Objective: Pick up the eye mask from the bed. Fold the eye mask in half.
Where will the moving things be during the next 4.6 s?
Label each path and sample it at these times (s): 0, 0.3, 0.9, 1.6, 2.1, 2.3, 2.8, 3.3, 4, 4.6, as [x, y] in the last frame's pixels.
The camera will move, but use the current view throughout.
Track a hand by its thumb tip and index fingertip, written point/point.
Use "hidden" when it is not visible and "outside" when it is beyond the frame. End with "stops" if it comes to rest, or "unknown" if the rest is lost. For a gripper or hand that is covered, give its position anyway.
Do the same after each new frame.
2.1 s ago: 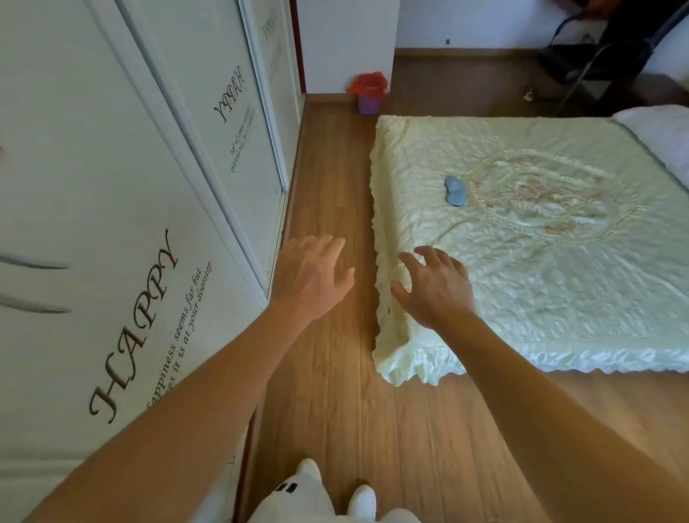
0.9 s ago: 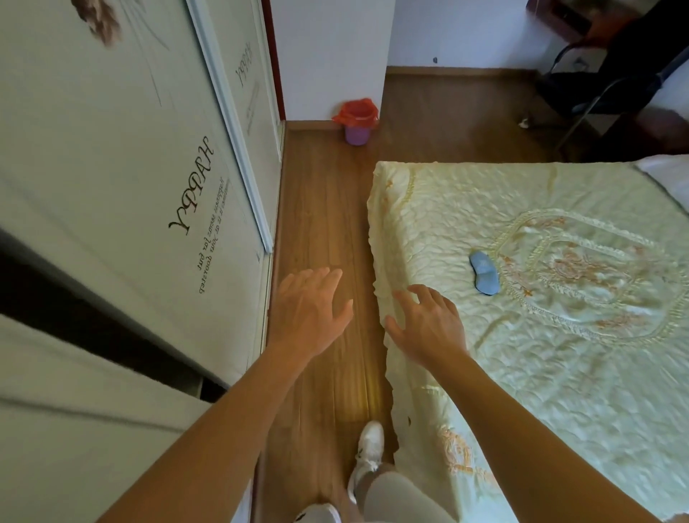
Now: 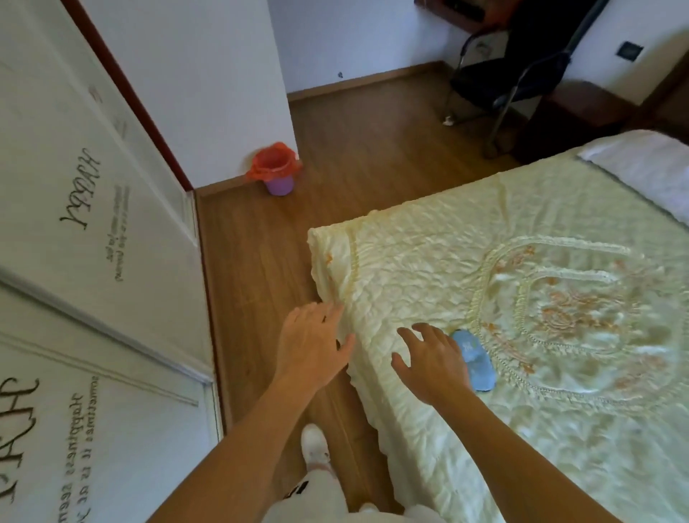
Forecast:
light blue eye mask with black lining: [475, 359] [475, 359] [475, 359] [475, 359] [475, 364] [479, 367] [525, 324] [538, 263] [526, 247] [521, 244]
left hand: [353, 334]/[338, 311] [408, 273]/[403, 253] [478, 287]/[481, 278] [457, 357]/[479, 349] [463, 349]/[471, 353] [462, 352]/[467, 355] [523, 329]/[528, 327] [544, 266]/[544, 272] [552, 247]/[559, 251] [536, 234]/[545, 246]
right hand: [394, 363]/[403, 341] [434, 311]/[448, 302] [504, 334]/[524, 334] [467, 382]/[488, 370] [476, 384]/[483, 374] [485, 378]/[485, 373] [552, 313]/[553, 316] [558, 252]/[555, 248] [543, 264]/[537, 235] [560, 264]/[551, 233]

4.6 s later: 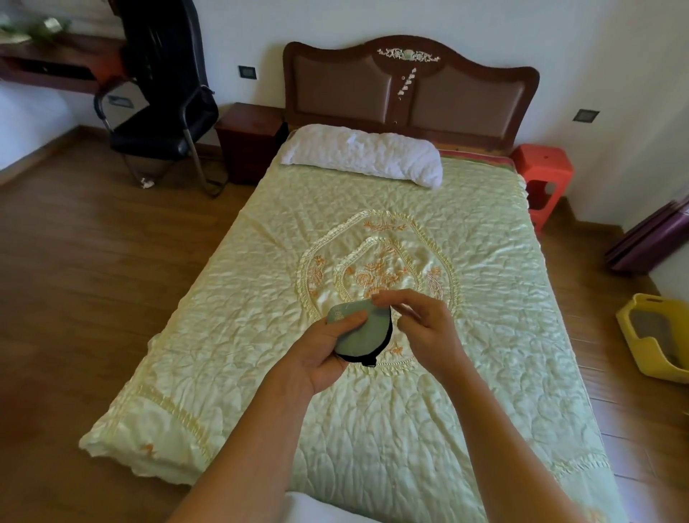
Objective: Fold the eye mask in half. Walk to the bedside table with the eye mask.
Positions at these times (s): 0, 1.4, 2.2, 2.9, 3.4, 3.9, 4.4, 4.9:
light blue eye mask with black lining: [361, 331] [183, 479] outside outside outside outside outside outside
left hand: [367, 317]/[375, 314] [184, 464]/[180, 458] outside outside outside outside outside outside/[9, 135]
right hand: [402, 326]/[375, 306] [206, 443]/[205, 453] outside outside outside outside outside [1, 131]/[20, 147]

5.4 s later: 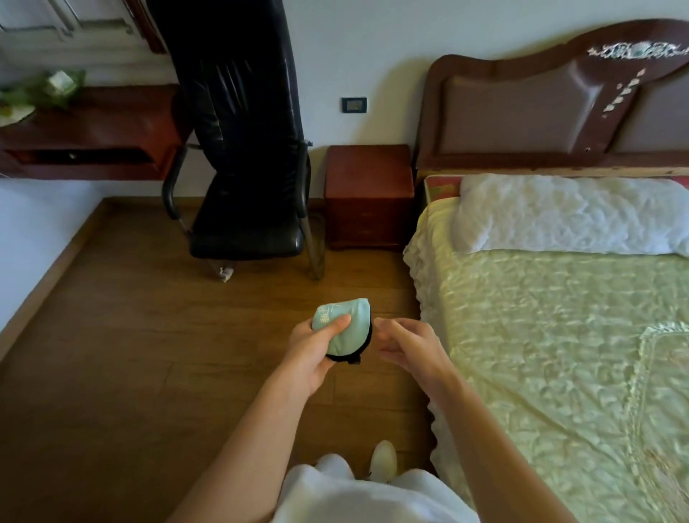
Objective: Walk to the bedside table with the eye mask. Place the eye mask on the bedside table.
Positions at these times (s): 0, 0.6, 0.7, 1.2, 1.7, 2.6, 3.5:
light blue eye mask with black lining: [343, 329] [351, 204] [346, 183] [343, 123] [359, 94] [366, 112] [367, 166]
left hand: [351, 321]/[342, 317] [356, 196]/[352, 198] [351, 175]/[347, 178] [346, 116]/[344, 121] [362, 87]/[359, 93] [366, 108]/[364, 113] [367, 164]/[360, 164]
right hand: [376, 321]/[372, 330] [373, 197]/[371, 213] [369, 179]/[369, 190] [363, 119]/[364, 132] [375, 88]/[375, 96] [383, 108]/[382, 113] [380, 182]/[386, 176]

